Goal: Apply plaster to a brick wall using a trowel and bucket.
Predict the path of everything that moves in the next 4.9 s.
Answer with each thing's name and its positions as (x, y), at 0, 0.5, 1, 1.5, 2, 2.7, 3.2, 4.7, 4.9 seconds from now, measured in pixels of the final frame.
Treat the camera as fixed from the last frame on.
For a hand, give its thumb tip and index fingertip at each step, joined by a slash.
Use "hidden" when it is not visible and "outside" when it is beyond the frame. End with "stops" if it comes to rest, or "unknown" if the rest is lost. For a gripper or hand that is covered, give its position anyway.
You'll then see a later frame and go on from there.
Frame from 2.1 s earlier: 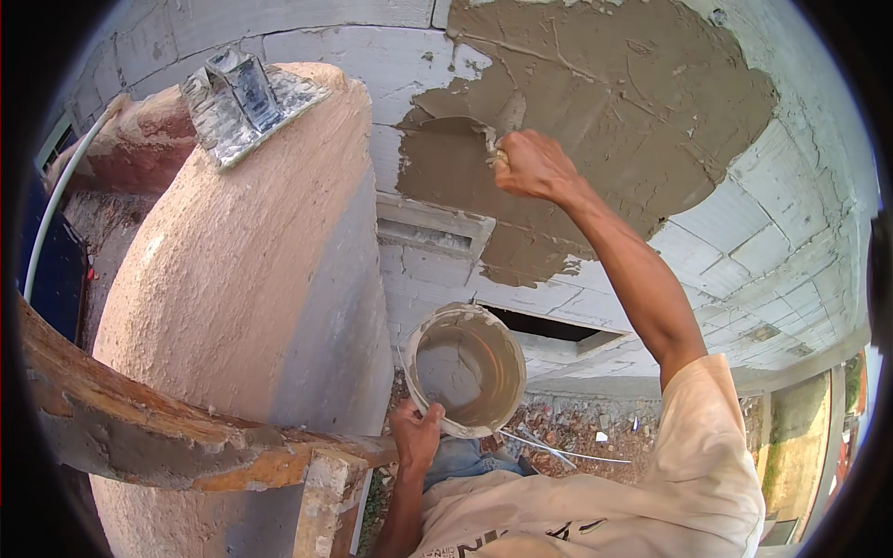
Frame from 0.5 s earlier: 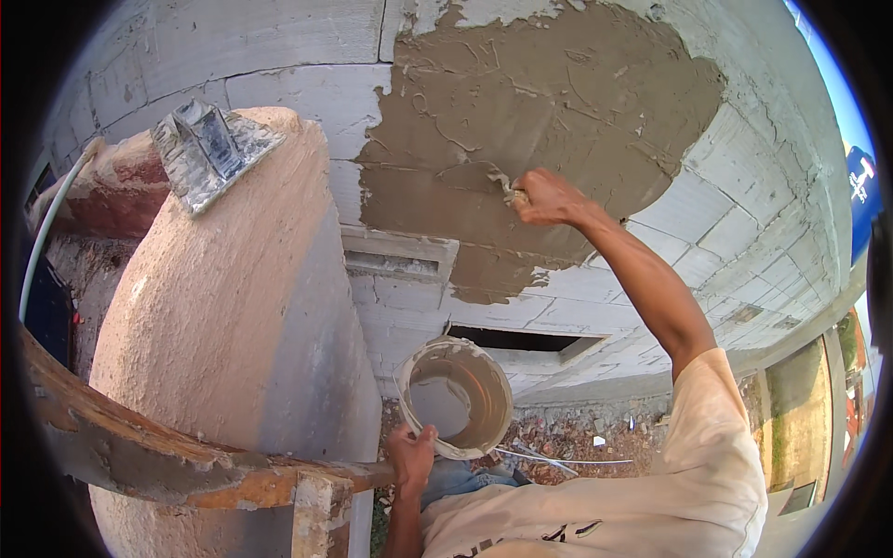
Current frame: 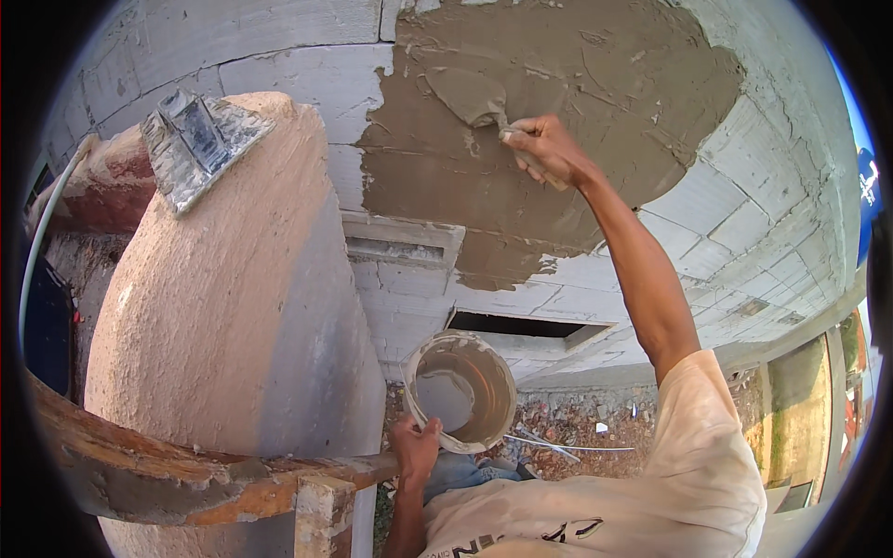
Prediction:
pointed plastering trowel: (484, 106) (582, 53) (589, 64) (624, 68) (597, 281) outside (601, 491) (586, 447) (571, 455)
plaster-coated bucket: (460, 391) (458, 389) (459, 391) (454, 392) (450, 393) (522, 397) (550, 428) (574, 421) (567, 401)
left hand: (435, 419)/(435, 419) (434, 418)/(433, 417) (431, 417)/(431, 417) (426, 414)/(428, 416) (420, 418)/(420, 419) (491, 405)/(489, 407) (521, 425)/(522, 427) (547, 413)/(546, 413) (535, 394)/(536, 395)
right hand: (513, 136)/(517, 150) (581, 109)/(583, 124) (625, 104)/(619, 106) (656, 118)/(650, 121) (603, 303)/(595, 307) outside (576, 508)/(580, 506) (581, 490)/(587, 478) (575, 494)/(583, 477)

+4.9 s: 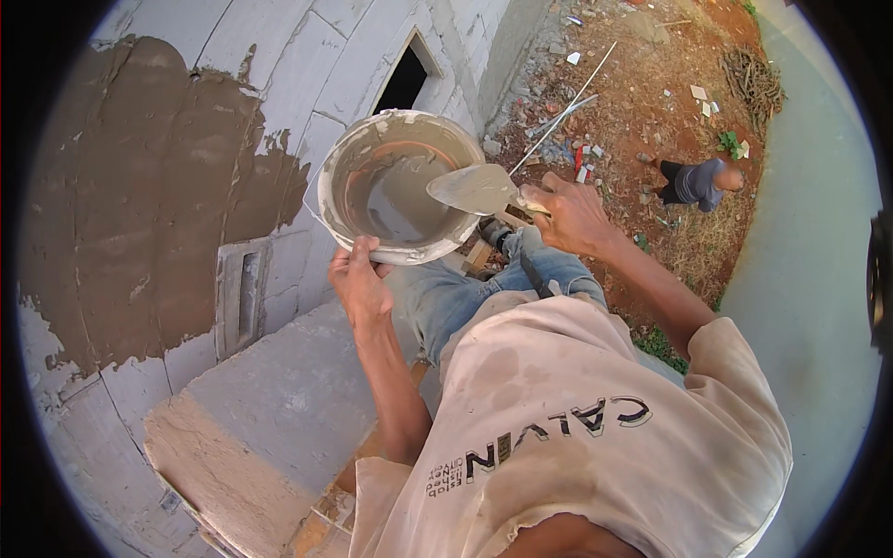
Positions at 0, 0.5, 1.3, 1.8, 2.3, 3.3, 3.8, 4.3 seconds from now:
pointed plastering trowel: (490, 193) (512, 223) (502, 184) (477, 193) (473, 205) (528, 172) (390, 99) (115, 32)
plaster-coated bucket: (402, 187) (389, 197) (449, 210) (445, 187) (460, 189) (412, 190) (364, 233) (323, 309)
left hand: (369, 235)/(372, 232) (368, 244)/(372, 240) (428, 252)/(428, 245) (441, 230)/(435, 216) (442, 229)/(436, 220) (392, 249)/(392, 243) (361, 296)/(363, 293) (340, 370)/(345, 362)
right hand: (547, 212)/(532, 189) (564, 244)/(554, 222) (557, 191)/(560, 177) (515, 187)/(519, 183) (512, 211)/(521, 207) (558, 196)/(561, 194) (430, 125)/(432, 121) (144, 52)/(160, 31)

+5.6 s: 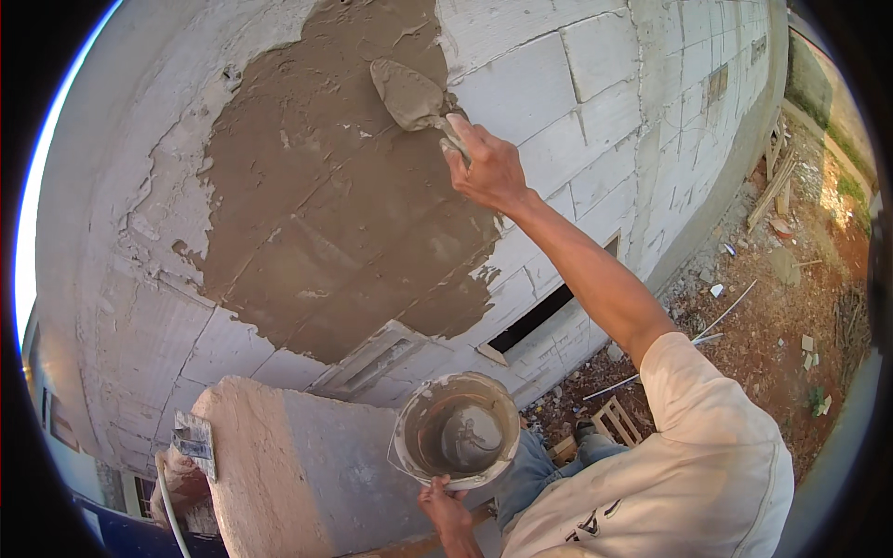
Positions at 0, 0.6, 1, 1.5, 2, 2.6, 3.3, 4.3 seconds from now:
pointed plastering trowel: (420, 106) (478, 13) (438, 54) (462, 3) (430, 84) (506, 67) (534, 361) (590, 395)
plaster-coated bucket: (456, 430) (460, 438) (463, 435) (467, 436) (469, 430) (475, 433) (518, 393) (575, 395)
left hand: (434, 472)/(443, 473) (437, 478)/(442, 478) (442, 476)/(447, 476) (442, 474)/(448, 474) (450, 470)/(451, 467) (452, 471)/(457, 471) (496, 427)/(494, 418) (538, 424)/(543, 412)
right hand: (453, 146)/(451, 113) (506, 49)/(512, 31) (481, 97)/(486, 82) (493, 32)/(500, 23) (466, 108)/(466, 105) (519, 103)/(522, 112) (567, 360)/(572, 344) (621, 390)/(624, 415)

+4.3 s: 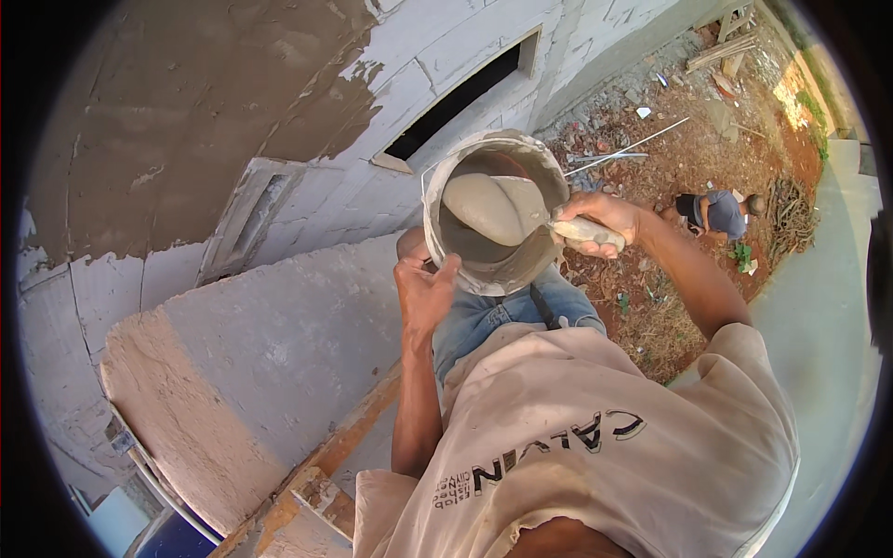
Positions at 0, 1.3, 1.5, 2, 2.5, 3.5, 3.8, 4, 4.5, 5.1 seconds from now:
pointed plastering trowel: (515, 212) (432, 52) outside outside hidden hidden outside outside outside (506, 153)
plaster-coated bucket: (495, 212) (357, 227) (327, 262) (326, 289) (335, 276) (342, 280) (346, 296) (337, 283) (345, 255) (414, 206)
left hand: (452, 253)/(456, 235) (348, 289)/(348, 277) (327, 324)/(329, 312) (332, 343)/(328, 328) (334, 333)/(332, 317) (333, 339)/(341, 329) (343, 349)/(342, 336) (333, 343)/(333, 328) (335, 317)/(340, 308) (380, 261)/(384, 262)
right hand: (556, 208)/(560, 239) (467, 89)/(439, 109) outside outside unknown

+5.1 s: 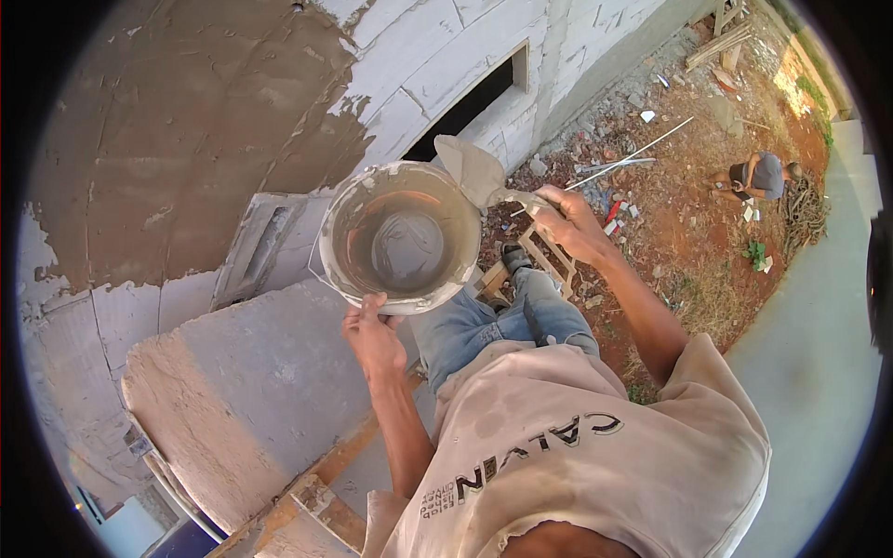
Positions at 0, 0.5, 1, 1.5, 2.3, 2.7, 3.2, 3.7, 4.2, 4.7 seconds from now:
pointed plastering trowel: (484, 180) (512, 195) (566, 238) (532, 184) (513, 202) (496, 169) (373, 3) outside outside outside
plaster-coated bucket: (400, 237) (414, 234) (409, 230) (418, 232) (465, 234) (475, 222) (395, 271) (348, 316) (359, 312) (355, 320)
left hand: (372, 290)/(376, 290) (381, 282)/(389, 286) (386, 280)/(391, 279) (385, 289)/(388, 285) (457, 288)/(453, 289) (447, 273)/(450, 265) (378, 335)/(383, 330) (339, 370)/(343, 369) (341, 370)/(349, 368) (342, 376)/(350, 375)
right hand: (532, 204)/(531, 210) (546, 246)/(539, 216) (596, 276)/(589, 252) (560, 236)/(556, 209) (566, 230)/(561, 207) (559, 183)/(541, 150) (432, 18)/(434, 2) outside outside outside

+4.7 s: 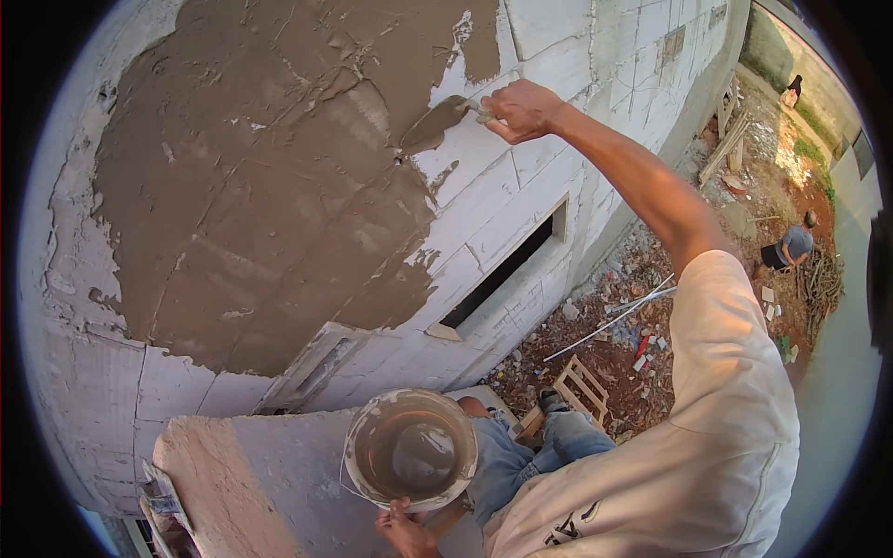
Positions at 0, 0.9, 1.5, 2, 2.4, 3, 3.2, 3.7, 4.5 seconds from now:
pointed plastering trowel: (445, 119) (497, 19) (443, 119) (467, 59) (385, 59) (381, 174) (457, 135) (333, 205) (315, 86)
plaster-coated bucket: (410, 449) (412, 438) (419, 445) (432, 439) (437, 420) (422, 434) (422, 441) (423, 426) (426, 436)
left hand: (391, 497)/(398, 497) (383, 477)/(392, 477) (401, 487)/(407, 489) (415, 487)/(416, 485) (413, 468)/(419, 468) (407, 478)/(408, 477) (398, 487)/(409, 487) (407, 472)/(411, 472) (414, 479)/(420, 476)
right hand: (488, 110)/(493, 96) (494, 51)/(502, 69) (446, 123)/(435, 144) (470, 60)/(460, 80) (406, 88)/(421, 106) (419, 182)/(431, 187) (465, 157)/(468, 171) (363, 204)/(377, 210) (337, 116)/(361, 125)

